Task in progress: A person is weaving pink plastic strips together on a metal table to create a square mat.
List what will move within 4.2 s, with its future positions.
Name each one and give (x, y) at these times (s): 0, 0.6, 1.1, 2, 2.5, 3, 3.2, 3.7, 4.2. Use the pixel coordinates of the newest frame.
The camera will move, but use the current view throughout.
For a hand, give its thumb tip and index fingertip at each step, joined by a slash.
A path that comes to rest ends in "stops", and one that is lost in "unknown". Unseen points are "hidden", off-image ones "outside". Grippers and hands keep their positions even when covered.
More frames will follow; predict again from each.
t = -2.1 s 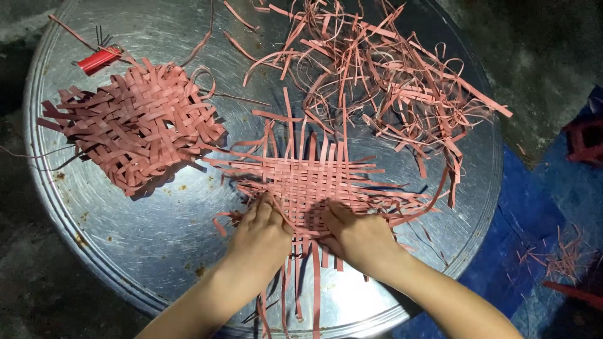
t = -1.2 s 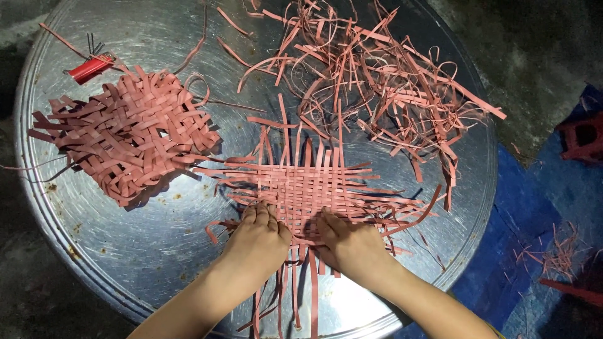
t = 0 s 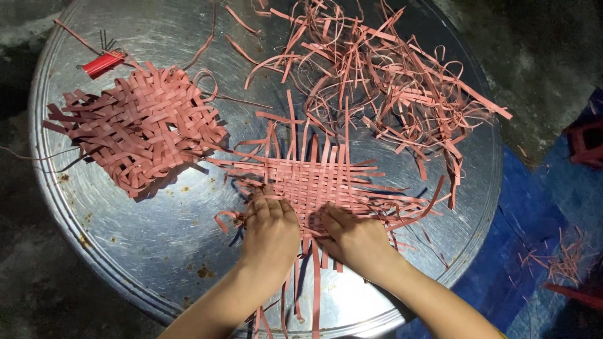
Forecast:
long pink plastic strip: (415, 218) (415, 218) (415, 218) (415, 218) (413, 212) (256, 126) (256, 131) (262, 140) (263, 135)
left hand: (284, 222)/(280, 199) (286, 222)/(285, 199) (281, 216)/(281, 203) (289, 216)/(283, 193) (299, 206)/(285, 196) (290, 208)/(288, 197) stops
right hand: (319, 238)/(322, 214) (318, 237)/(319, 220) (319, 241)/(317, 216) (321, 241)/(316, 218) (338, 213)/(330, 199) (257, 148)/(263, 146) (255, 151)/(259, 149) (270, 145)/(268, 152) (269, 142)/(270, 153)

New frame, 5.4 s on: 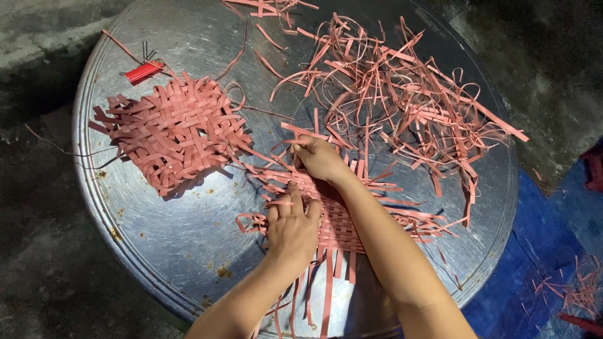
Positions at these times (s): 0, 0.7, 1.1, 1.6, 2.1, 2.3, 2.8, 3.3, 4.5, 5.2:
long pink plastic strip: (292, 143) (293, 145) (294, 145) (365, 189) (483, 212) (480, 236) (456, 217) (392, 181) stops
left hand: (316, 218)/(313, 209) (312, 218)/(314, 206) (311, 217)/(314, 206) (309, 220)/(313, 210) (330, 230)/(311, 208) (328, 227)/(309, 209) (352, 221)/(349, 208) (352, 234)/(342, 200) (352, 235)/(345, 198) (342, 224)/(345, 194)
right hand: (294, 147)/(290, 158) (293, 148)/(288, 155) (292, 156)/(288, 161) (342, 126)/(332, 129) (421, 170)/(414, 162) (426, 174)/(419, 167) (395, 168)/(386, 163) (375, 158)/(373, 155) (381, 165)/(378, 174) (375, 169)/(372, 162)

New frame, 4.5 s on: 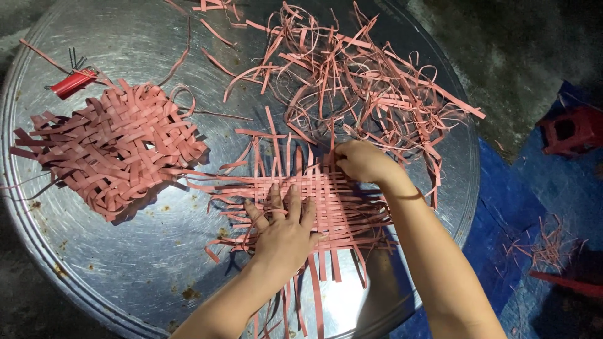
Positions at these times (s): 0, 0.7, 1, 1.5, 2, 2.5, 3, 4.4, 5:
long pink plastic strip: (360, 179) (356, 176) (360, 175) (358, 171) (358, 172) (358, 169) (358, 168) (356, 167) (356, 162)
left hand: (321, 237)/(311, 199) (309, 228)/(308, 196) (315, 187)/(297, 158) (302, 178)/(302, 180) (303, 169)/(295, 172) (284, 166)/(286, 170) (294, 173)/(293, 173) (283, 182)/(276, 166) (279, 178)/(272, 165)
right hand: (343, 160)/(342, 170) (338, 165)/(334, 158) (335, 169)/(330, 159) (333, 165)/(329, 155) (332, 176)/(332, 164) (333, 177)/(331, 166) (331, 177)/(331, 167) (339, 177)/(331, 162) (317, 178)/(310, 169)

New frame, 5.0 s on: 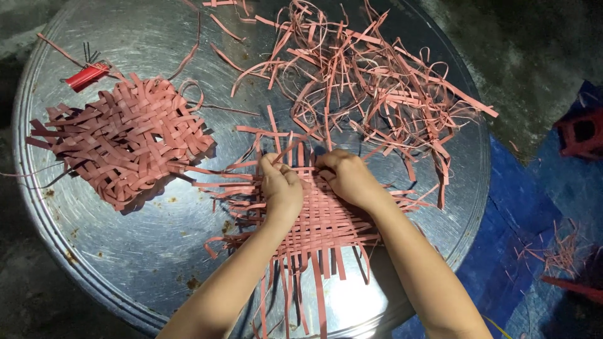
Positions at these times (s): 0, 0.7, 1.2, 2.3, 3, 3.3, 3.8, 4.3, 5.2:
left hand: (284, 173)/(277, 161) (317, 179)/(321, 160) (312, 180)/(316, 155) (307, 170)/(308, 170) (302, 174)/(304, 161) (297, 192)/(308, 197) (297, 164)/(296, 167) (302, 165)/(300, 167) (296, 180)/(298, 173)
right hand: (322, 174)/(315, 165) (328, 165)/(326, 158) (326, 163)/(328, 159) (327, 171)/(321, 167) (313, 176)/(307, 164) (310, 172)/(307, 167) (311, 170)/(309, 164) (313, 167)/(313, 164) (308, 173)/(307, 167)

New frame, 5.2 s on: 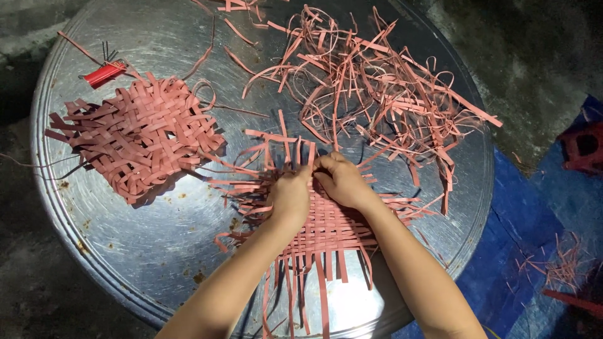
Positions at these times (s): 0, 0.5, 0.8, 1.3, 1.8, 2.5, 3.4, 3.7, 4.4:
left hand: (303, 181)/(306, 175) (300, 178)/(301, 180) (303, 182)/(301, 175) (282, 171)/(280, 172) (290, 167)/(288, 167) (282, 164)/(280, 159) (288, 165)/(282, 160) (286, 161)/(279, 158) (296, 163)/(293, 161)
right hand: (316, 174)/(316, 168) (320, 177)/(315, 172) (309, 172)/(304, 166) (302, 178)/(301, 171) (301, 177)/(299, 174) (304, 175)/(303, 167) stops

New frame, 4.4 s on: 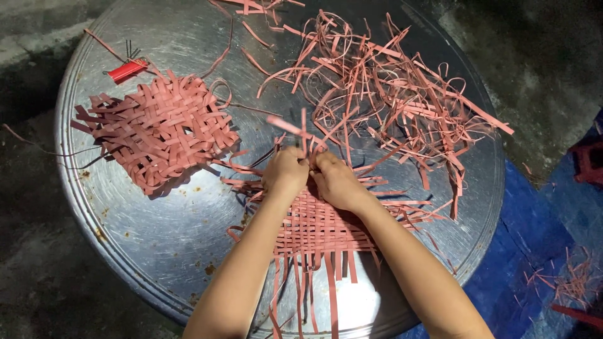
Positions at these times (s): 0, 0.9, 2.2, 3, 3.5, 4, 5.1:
left hand: (307, 162)/(304, 159) (309, 174)/(310, 169) (303, 216)/(301, 214) (302, 218)/(303, 216) (289, 197)/(286, 191) (280, 189)/(276, 177) (287, 173)/(285, 172)

